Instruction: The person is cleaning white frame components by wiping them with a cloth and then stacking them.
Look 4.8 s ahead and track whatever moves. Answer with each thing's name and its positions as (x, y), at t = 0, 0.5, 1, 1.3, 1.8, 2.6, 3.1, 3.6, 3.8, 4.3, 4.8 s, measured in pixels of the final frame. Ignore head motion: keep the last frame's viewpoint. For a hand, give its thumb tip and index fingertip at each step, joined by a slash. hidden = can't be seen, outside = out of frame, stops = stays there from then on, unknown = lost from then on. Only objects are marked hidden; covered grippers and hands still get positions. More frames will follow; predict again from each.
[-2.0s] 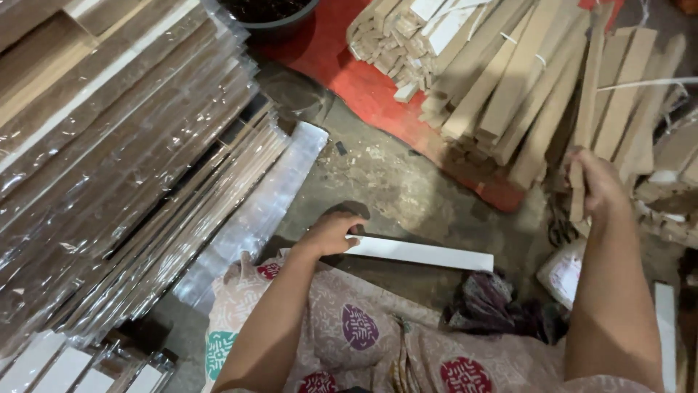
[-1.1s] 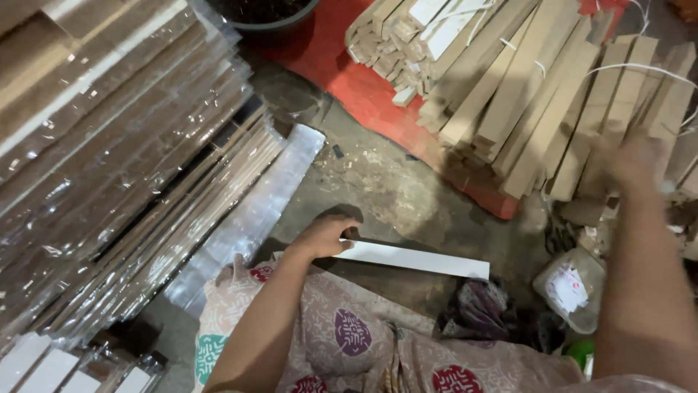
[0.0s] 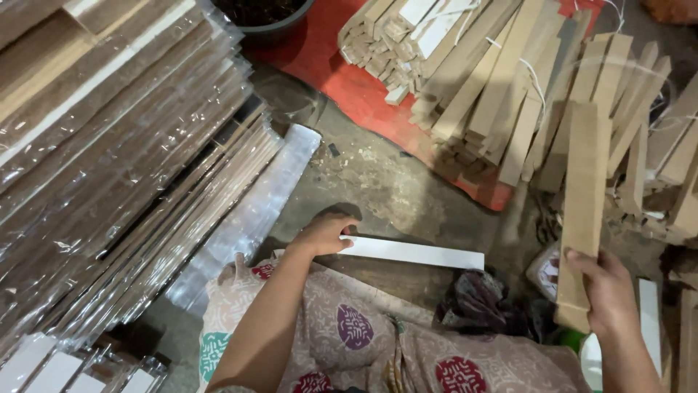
white-faced frame strip: (410, 252) (408, 253) (411, 254) (409, 253) (406, 249) (399, 243) (404, 247) (399, 248) (398, 249) (400, 268) (400, 268)
white-faced frame strip: hidden hidden hidden hidden (472, 31) (429, 50) outside outside (448, 4) (411, 140) (422, 254)
plain brown frame strip: hidden (568, 99) (547, 102) (599, 146) hidden hidden hidden hidden hidden hidden hidden
left hand: (346, 244)/(356, 225) (345, 243)/(354, 224) (348, 244)/(357, 225) (351, 241)/(359, 224) (354, 237)/(360, 220) (364, 231)/(368, 212) (363, 232)/(368, 213) (360, 233)/(364, 216) (360, 233)/(364, 215) (356, 207)/(363, 202) (345, 250)/(371, 260)
right hand: (576, 256)/(572, 247) (547, 112)/(554, 116) (562, 163)/(562, 156) (580, 215)/(590, 213) (466, 40)/(476, 48) (378, 108)/(393, 108) (473, 43)/(473, 50) (466, 67)/(484, 57) (464, 83)/(469, 70) (484, 214)/(482, 180) (492, 253)/(514, 219)

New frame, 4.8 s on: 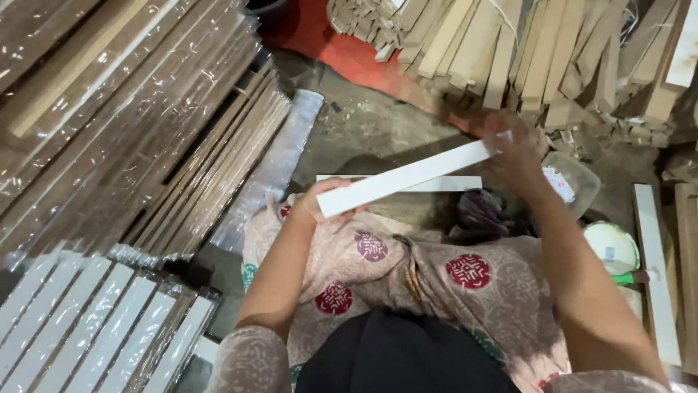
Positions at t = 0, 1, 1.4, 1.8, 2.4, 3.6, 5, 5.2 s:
dark purple cloth: (487, 216) (461, 206) (460, 204) (482, 195) (515, 182) (496, 181) (493, 181) (480, 176)
white-faced frame strip: (414, 175) (497, 131) (498, 125) (505, 153) (477, 177) (473, 222) (539, 123) (488, 119)
left hand: (346, 179)/(371, 187) (459, 162)/(472, 171) (458, 160)/(465, 174) (458, 217)/(459, 188) (412, 245)/(429, 212) (417, 286)/(438, 246) (457, 186)/(441, 160) (483, 141)/(525, 119)
right hand: (476, 165)/(490, 130) (474, 196)/(473, 188) (460, 207)/(455, 206) (492, 162)/(497, 167) (580, 151)/(574, 149) (550, 126)/(538, 133) (496, 153)/(506, 160) (476, 167)/(479, 154)

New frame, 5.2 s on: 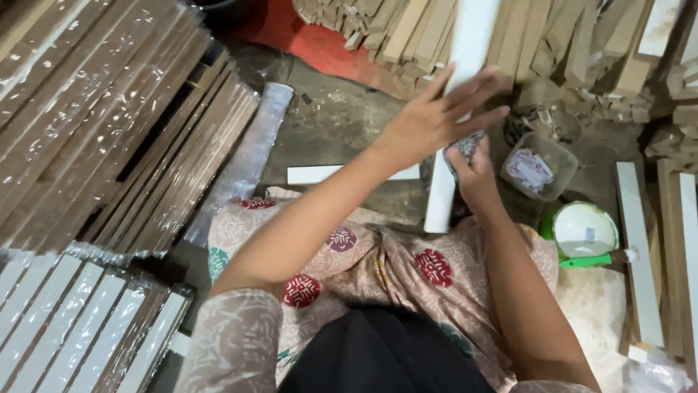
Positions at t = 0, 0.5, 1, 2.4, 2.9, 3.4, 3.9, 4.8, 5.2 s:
dark purple cloth: (460, 164) (441, 199) (426, 191) (491, 207) (486, 209) (483, 208) (483, 207) (476, 208) (474, 204)
white-faced frame strip: (365, 172) (365, 172) (365, 172) (365, 172) (362, 120) (369, 124) stops
white-faced frame strip: (460, 104) (354, 92) (374, 148) (385, 158) (366, 142) stops
left hand: (457, 126)/(496, 102) (338, 94)/(361, 73) (382, 160)/(374, 144) (387, 166)/(400, 150) (379, 147)/(385, 132) (385, 132)/(387, 103) outside (321, 20)/(305, 4) (298, 25)/(297, 20)
right hand: (453, 153)/(456, 141) (469, 172)/(469, 157) (451, 163)/(453, 164) (529, 184)/(549, 180) (526, 181)/(547, 177) (516, 177)/(534, 174) (504, 174)/(518, 176) stops

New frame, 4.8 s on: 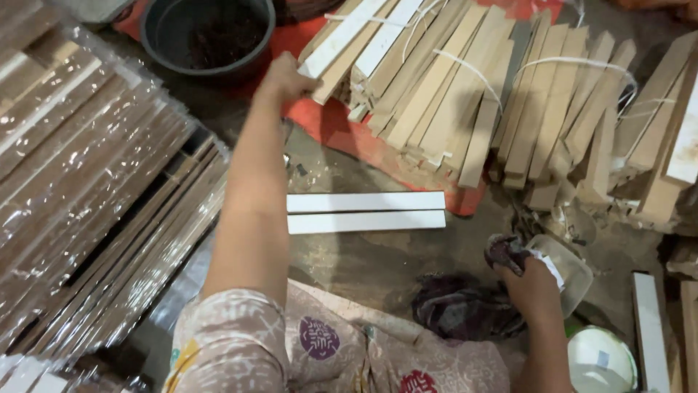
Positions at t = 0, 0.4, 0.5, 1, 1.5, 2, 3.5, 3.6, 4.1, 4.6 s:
dark purple cloth: (471, 300) (469, 297) (469, 298) (466, 299) (470, 300) (469, 300) (499, 294) (495, 303) (501, 276) (527, 294)
white-faced frame strip: (344, 35) (326, 36) (323, 44) (314, 46) (319, 28) (332, 40) (612, 194) (642, 216) (503, 316) (507, 302)
left hand: (316, 85)/(301, 65) (290, 92)/(289, 85) (283, 98)/(285, 94) (269, 96)/(276, 96) (292, 82)/(286, 67) (306, 50)/(317, 82) (531, 279)/(523, 260) (536, 303)/(523, 276) (403, 388)/(414, 363) (402, 357)/(412, 339)
right hand: (500, 268)/(519, 267) (500, 268)/(515, 269) (499, 269)/(514, 268) (497, 270)/(512, 270) (492, 267)/(507, 265) (489, 266)/(504, 264) (539, 255)/(529, 248) (568, 256)/(557, 245) (640, 225)/(620, 233) (648, 263)/(612, 238)

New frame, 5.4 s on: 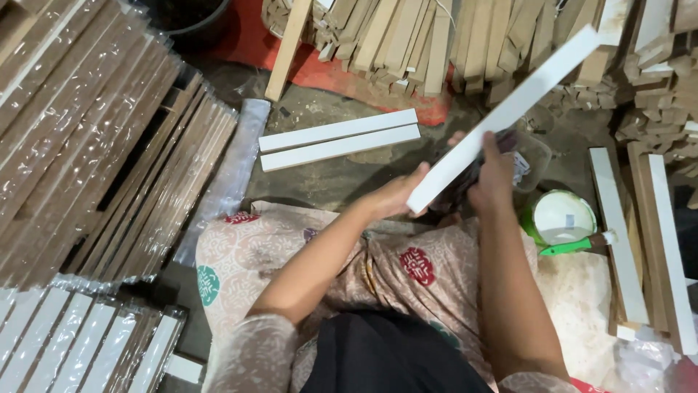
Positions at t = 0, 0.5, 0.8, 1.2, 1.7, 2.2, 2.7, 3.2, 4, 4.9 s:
dark purple cloth: (464, 180) (440, 179) (438, 178) (453, 179) (452, 181) (464, 185) (422, 197) (455, 198) (446, 194) (441, 194)
white-faced frame strip: (503, 118) (460, 96) (407, 87) (368, 127) (359, 165) (358, 175) (365, 186) (344, 185) (343, 169) (343, 169)
white-faced frame strip: (289, 44) (289, 44) (289, 44) (289, 44) (289, 44) (289, 44) (289, 44) (289, 44) (289, 44) (280, 22)
left hand: (425, 161)/(435, 192) (448, 116)/(493, 107) (404, 81)/(408, 81) (395, 141)/(394, 113) (386, 171)/(390, 147) (379, 186)/(377, 148) (376, 191)/(379, 146) (355, 193)/(361, 172) (283, 91)/(268, 69) (276, 41)/(274, 33)
right hand: (490, 130)/(478, 138) (454, 154)/(449, 156) (443, 164)/(444, 184) (452, 148)/(485, 147) (484, 154)/(481, 146) (499, 153)/(511, 144) (435, 177)/(437, 180) (502, 180)/(511, 169) (475, 174)/(476, 161) (470, 174)/(467, 161)

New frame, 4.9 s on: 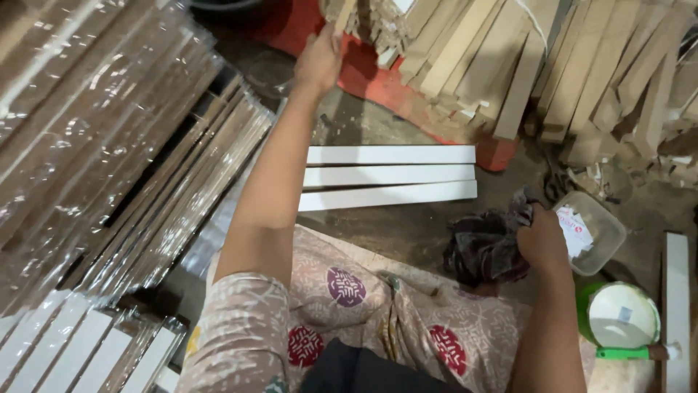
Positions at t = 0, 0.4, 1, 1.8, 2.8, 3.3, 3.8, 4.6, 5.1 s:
dark purple cloth: (487, 242) (498, 224) (514, 216) (557, 249) (497, 233) (520, 248) (517, 240) (508, 250) (508, 247)
white-faced frame strip: (345, 16) (488, 76) (540, 248) (535, 285) (557, 179) (461, 189) (411, 221) (382, 224) (381, 221)
left hand: (336, 37)/(334, 25) (443, 155)/(437, 113) (435, 315)/(463, 272) (423, 262)/(436, 284) (547, 146)/(560, 152) (462, 179)/(476, 145) (416, 210)/(417, 182) (382, 217)/(392, 191) (382, 214)/(394, 192)
right hand: (529, 231)/(527, 211) (524, 184)/(525, 196) (595, 174)/(584, 185) (666, 232)/(624, 201) (530, 213)/(523, 241) (555, 239)/(571, 222) (588, 236)/(593, 230) (566, 227)/(578, 220) (563, 228)/(572, 221)

